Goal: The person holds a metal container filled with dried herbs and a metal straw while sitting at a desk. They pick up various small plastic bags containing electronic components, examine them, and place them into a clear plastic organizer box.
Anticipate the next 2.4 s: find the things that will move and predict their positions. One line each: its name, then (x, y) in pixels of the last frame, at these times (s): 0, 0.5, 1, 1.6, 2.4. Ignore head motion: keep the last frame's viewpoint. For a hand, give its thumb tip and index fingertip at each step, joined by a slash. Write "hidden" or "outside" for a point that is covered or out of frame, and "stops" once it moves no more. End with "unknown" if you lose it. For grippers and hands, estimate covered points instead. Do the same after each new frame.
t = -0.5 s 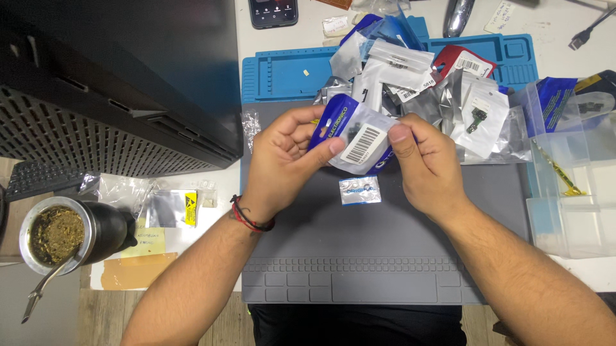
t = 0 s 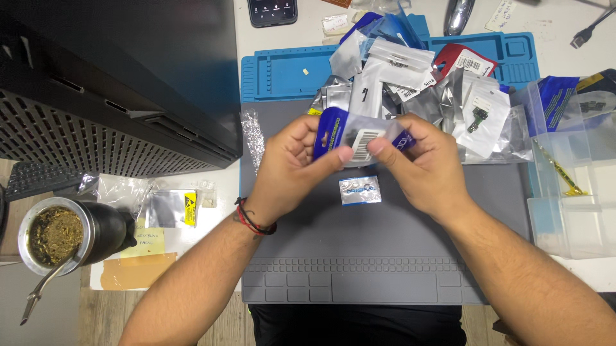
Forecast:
blue and clear component bag with barcode: (358, 140) (352, 149) (349, 156) (368, 142) (358, 152)
left hand: (350, 154)/(342, 129) (351, 156)/(344, 130) (354, 167)/(352, 149) (353, 162)/(372, 147) (336, 142)/(348, 134)
right hand: (375, 143)/(381, 143) (374, 147)/(377, 127) (383, 130)/(401, 129) (369, 161)/(380, 131) (379, 144)/(377, 136)

